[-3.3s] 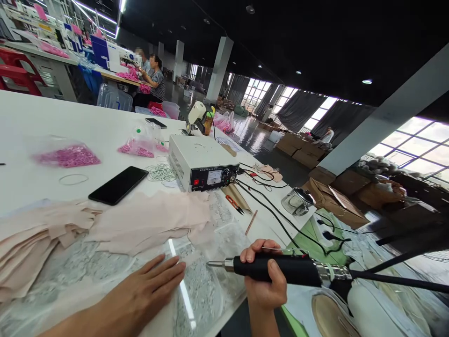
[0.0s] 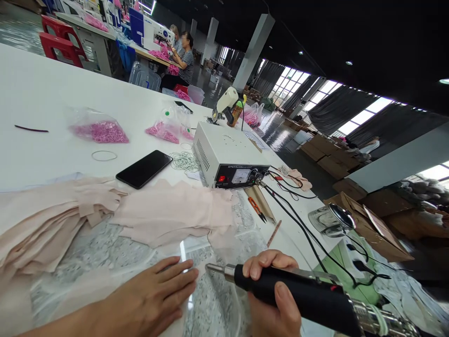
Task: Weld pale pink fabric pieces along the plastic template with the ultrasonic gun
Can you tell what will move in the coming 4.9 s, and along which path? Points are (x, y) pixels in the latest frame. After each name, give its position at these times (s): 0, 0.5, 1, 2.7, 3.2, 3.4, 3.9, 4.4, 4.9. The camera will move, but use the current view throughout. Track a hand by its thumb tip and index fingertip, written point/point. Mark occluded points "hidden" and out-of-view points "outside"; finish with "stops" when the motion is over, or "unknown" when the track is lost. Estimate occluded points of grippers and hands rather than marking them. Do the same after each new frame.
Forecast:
black ultrasonic welding gun: (302, 293) (298, 289) (306, 299) (347, 333) (345, 330) (352, 332) (361, 335) (358, 330) (359, 334)
pale pink fabric piece: (109, 295) (109, 295) (109, 295) (119, 298) (132, 311) (134, 305) (143, 300) stops
left hand: (182, 302)/(200, 287) (184, 301)/(201, 287) (183, 298)/(201, 287) (168, 325)/(198, 317) outside/(177, 336) outside/(174, 336) (150, 315)/(179, 301) (161, 316)/(193, 296) (185, 322)/(197, 290)
right hand: (285, 281)/(277, 269) (273, 273)/(270, 266) (287, 287)/(279, 275) (311, 308)/(306, 293) (315, 308)/(308, 291) (320, 312)/(311, 293) (329, 318)/(316, 295) (326, 317)/(314, 297) (332, 322)/(318, 298)

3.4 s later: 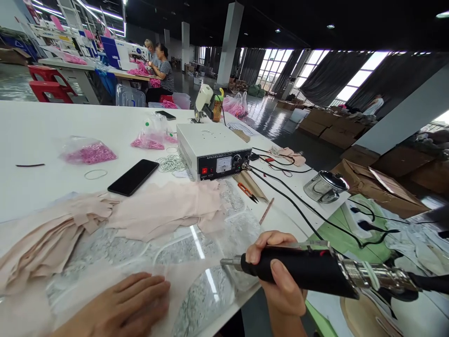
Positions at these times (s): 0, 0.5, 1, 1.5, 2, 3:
black ultrasonic welding gun: (302, 270) (309, 271) (309, 268) (310, 271) (316, 274) (284, 257)
pale pink fabric piece: (133, 290) (138, 283) (133, 281) stops
left hand: (140, 322)/(171, 310) (147, 296)/(172, 281) (158, 295)/(184, 275) (178, 297)/(189, 271) (187, 302)/(201, 272) (205, 312)/(212, 270)
right hand: (276, 260)/(272, 248) (283, 263)/(276, 249) (282, 264)/(275, 251) (286, 266)/(279, 251) (291, 273)/(282, 258) (262, 255)/(255, 244)

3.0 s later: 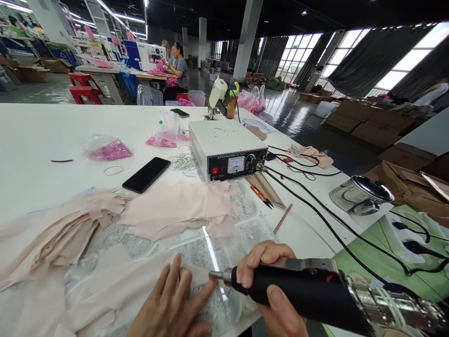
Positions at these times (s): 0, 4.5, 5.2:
black ultrasonic welding gun: (305, 291) (304, 299) (307, 312)
pale pink fabric piece: (133, 288) hidden (130, 276)
right hand: (275, 282)/(267, 266) (276, 285)/(269, 270) (277, 295)/(270, 278)

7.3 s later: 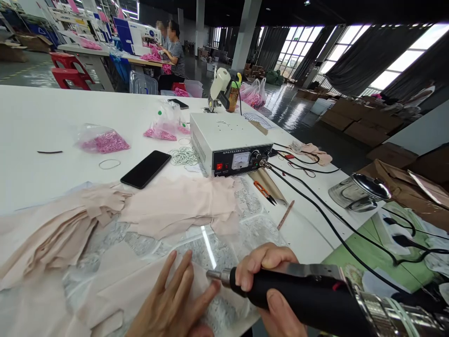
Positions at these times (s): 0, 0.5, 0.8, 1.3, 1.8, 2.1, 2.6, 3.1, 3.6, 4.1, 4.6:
black ultrasonic welding gun: hidden (292, 287) (276, 278) (278, 276) (346, 327) (335, 313) outside outside outside outside outside
pale pink fabric piece: (137, 286) (137, 286) (137, 286) (137, 286) (137, 282) (130, 290) (150, 309) (162, 312) (173, 323) (167, 316) (163, 314)
left hand: (219, 330)/(217, 283) (218, 329)/(216, 284) (214, 330)/(216, 284) (216, 325)/(216, 283) (172, 314)/(196, 293) (160, 286)/(198, 291) (207, 285)/(221, 286) (212, 283)/(210, 295) (211, 290)/(221, 306) (203, 305)/(220, 327) (202, 307)/(223, 332)

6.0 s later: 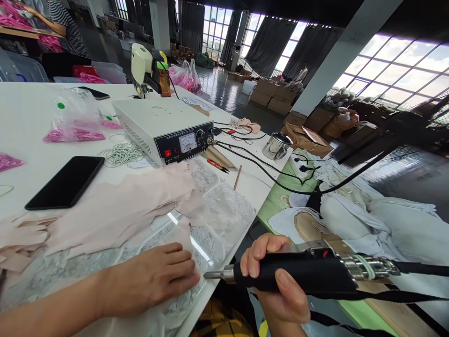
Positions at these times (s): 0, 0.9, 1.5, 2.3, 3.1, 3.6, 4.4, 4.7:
black ultrasonic welding gun: (295, 272) (293, 282) (310, 292) (307, 290) (291, 276) (306, 287) (308, 283) (302, 275)
pale pink fabric piece: (144, 304) (144, 304) (156, 283) (149, 282) (149, 282) (149, 282) (163, 276) (164, 275)
left hand: (181, 282)/(201, 283) (183, 279)/(200, 284) (177, 275)/(205, 282) (177, 278)/(201, 279) (179, 278)/(200, 280) (166, 275)/(201, 277) (162, 272)/(195, 274) (160, 274)/(195, 276)
right hand: (283, 272)/(273, 254) (275, 278)/(267, 266) (280, 289)/(274, 269) (277, 282)/(268, 265) (263, 270)/(259, 258) (270, 287)/(268, 264) (261, 280)/(266, 260) (262, 272)/(265, 253)

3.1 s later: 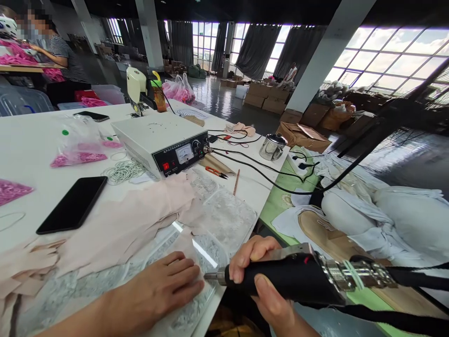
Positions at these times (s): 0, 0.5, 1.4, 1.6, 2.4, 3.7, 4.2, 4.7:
black ultrasonic welding gun: (288, 278) (303, 287) (303, 283) (297, 276) (281, 266) (294, 296) (294, 290) (286, 294)
pale pink fabric piece: (154, 301) (154, 301) (170, 288) (171, 287) (171, 287) (170, 297) (169, 301) (163, 300)
left hand: (184, 289)/(206, 289) (172, 287)/(207, 287) (169, 284)/(202, 284) (167, 286)/(201, 286) (171, 282)/(201, 286) (171, 266)/(189, 259) (173, 297)/(190, 291) (171, 297)/(188, 288)
right hand: (261, 274)/(257, 262) (267, 291)/(266, 268) (259, 284)/(262, 264) (259, 276)/(261, 257) (249, 267)/(248, 252) (252, 308)/(246, 277) (271, 282)/(245, 274) (264, 297)/(258, 293)

